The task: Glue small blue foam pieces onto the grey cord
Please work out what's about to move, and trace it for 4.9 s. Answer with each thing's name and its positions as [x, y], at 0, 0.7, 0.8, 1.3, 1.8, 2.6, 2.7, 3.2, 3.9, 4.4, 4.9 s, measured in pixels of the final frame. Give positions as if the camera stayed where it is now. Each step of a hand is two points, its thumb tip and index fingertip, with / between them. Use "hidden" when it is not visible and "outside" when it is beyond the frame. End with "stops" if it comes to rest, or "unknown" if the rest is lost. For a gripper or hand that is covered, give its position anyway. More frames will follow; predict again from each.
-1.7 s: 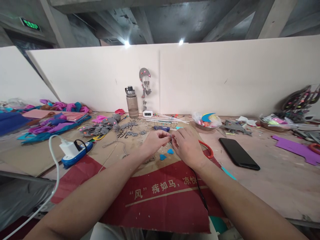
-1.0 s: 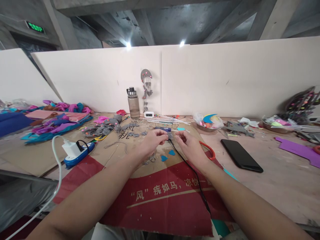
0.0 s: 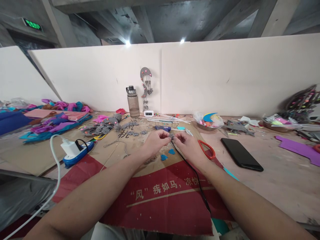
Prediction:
small blue foam piece: hidden hidden hidden hidden hidden hidden hidden hidden [163, 136] [160, 134] [158, 141]
short grey cord: [150, 160] [150, 160] [143, 156] [145, 158] [145, 157] [145, 157] [145, 157] [141, 153] [140, 156] [142, 156] [143, 156]
left hand: [172, 140]/[171, 140] [167, 149]/[159, 154] [163, 143]/[155, 148] [171, 139]/[169, 140] [166, 132]/[163, 133] [170, 142]/[168, 142] [165, 147]/[161, 148] [159, 130]/[155, 137] [165, 134]/[163, 135] [160, 131]/[159, 132] [159, 140]/[157, 140]
right hand: [176, 138]/[174, 141] [176, 135]/[179, 141] [176, 136]/[179, 141] [174, 138]/[176, 144] [171, 143]/[172, 146] [173, 140]/[176, 141] [174, 140]/[177, 141] [173, 141]/[174, 143] [176, 149]/[172, 147] [177, 149]/[175, 149] [174, 145]/[171, 144]

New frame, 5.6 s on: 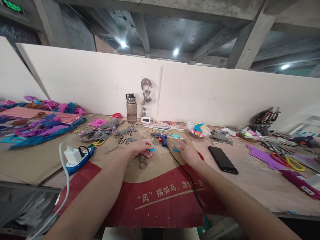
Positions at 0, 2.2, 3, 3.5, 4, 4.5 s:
small blue foam piece: [152, 150] [150, 140] [159, 156] stops
short grey cord: [142, 161] [141, 158] [142, 164] [143, 160] [140, 153] [139, 154]
left hand: [156, 149]/[152, 148] [150, 139]/[150, 138] [159, 154]/[159, 155] [155, 137]/[155, 141] [175, 140]/[175, 141] [171, 143]/[172, 145]
right hand: [177, 146]/[175, 143] [150, 197]/[143, 203] [164, 149]/[162, 150] unknown

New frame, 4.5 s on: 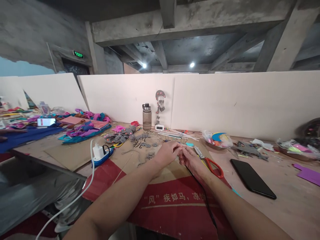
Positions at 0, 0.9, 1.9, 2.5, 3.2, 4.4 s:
short grey cord: [149, 157] [150, 156] [150, 157] [150, 157] [151, 157] [152, 164]
left hand: [181, 149]/[182, 151] [183, 149]/[182, 150] [185, 152]/[181, 152] [184, 145]/[184, 150] [186, 150]/[182, 153] [156, 160]/[156, 152]
right hand: [182, 148]/[181, 151] [183, 148]/[183, 145] [183, 149]/[183, 145] [187, 144]/[184, 144] [181, 149]/[182, 146] [173, 163]/[173, 164]

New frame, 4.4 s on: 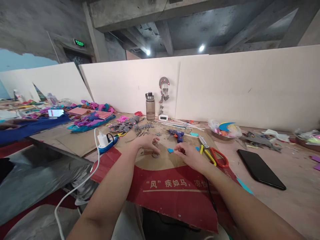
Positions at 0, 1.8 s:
right hand: [176, 152]/[176, 153] [156, 145]/[156, 146]

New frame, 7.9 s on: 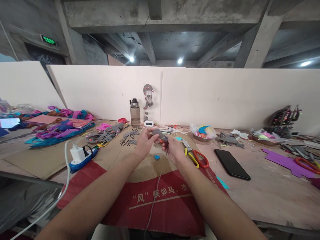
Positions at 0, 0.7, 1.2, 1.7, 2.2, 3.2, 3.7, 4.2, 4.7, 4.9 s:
grey cord bundle: [158, 133] [141, 126] [151, 127] [153, 129] [148, 126] [161, 138] [146, 126] [133, 128] [132, 127] [135, 126]
grey cord coil: [165, 139] [154, 222] [144, 194] [139, 189] [157, 216] [168, 226] stops
small grey cord coil: hidden hidden hidden hidden hidden hidden [155, 148] [153, 211] [145, 198] [145, 186]
left hand: [159, 135]/[155, 131] [138, 120]/[143, 122] [152, 131]/[152, 123] [154, 134]/[152, 126] [150, 129]/[148, 123] [163, 144]/[161, 137] [145, 126]/[147, 127] [132, 127]/[133, 124] [132, 124]/[131, 124] [135, 121]/[139, 123]
right hand: [166, 139]/[166, 139] [156, 214]/[154, 218] [147, 176]/[139, 186] [149, 155]/[149, 160] [139, 200]/[138, 204] [168, 138]/[168, 139] [157, 151]/[157, 150] [157, 201]/[150, 199] [152, 192]/[145, 192] [150, 184]/[149, 186]

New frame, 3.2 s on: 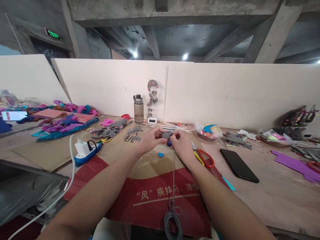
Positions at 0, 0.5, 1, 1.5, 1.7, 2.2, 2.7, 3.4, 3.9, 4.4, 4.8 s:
grey cord bundle: [166, 135] [151, 123] [137, 124] [136, 123] [139, 122] [154, 127] [161, 132] [163, 132] [165, 135] [168, 136] [168, 137]
small grey cord coil: hidden [160, 145] [158, 209] [150, 196] [149, 183] [140, 194] stops
left hand: [168, 141]/[166, 134] [150, 122]/[152, 123] [136, 123]/[137, 121] [136, 120]/[135, 120] [139, 117]/[143, 120] [156, 130]/[159, 124] [166, 139]/[164, 130] [165, 133]/[162, 135] [167, 135]/[162, 137] [165, 135]/[169, 133] [161, 133]/[162, 133]
right hand: [173, 136]/[173, 137] [162, 148]/[162, 148] [163, 201]/[155, 197] [157, 190]/[150, 190] [154, 182]/[153, 183] [157, 143]/[157, 142] [165, 136]/[166, 137] [164, 135]/[168, 135] [167, 138]/[167, 138] [170, 137]/[171, 137] [171, 138]/[173, 137]

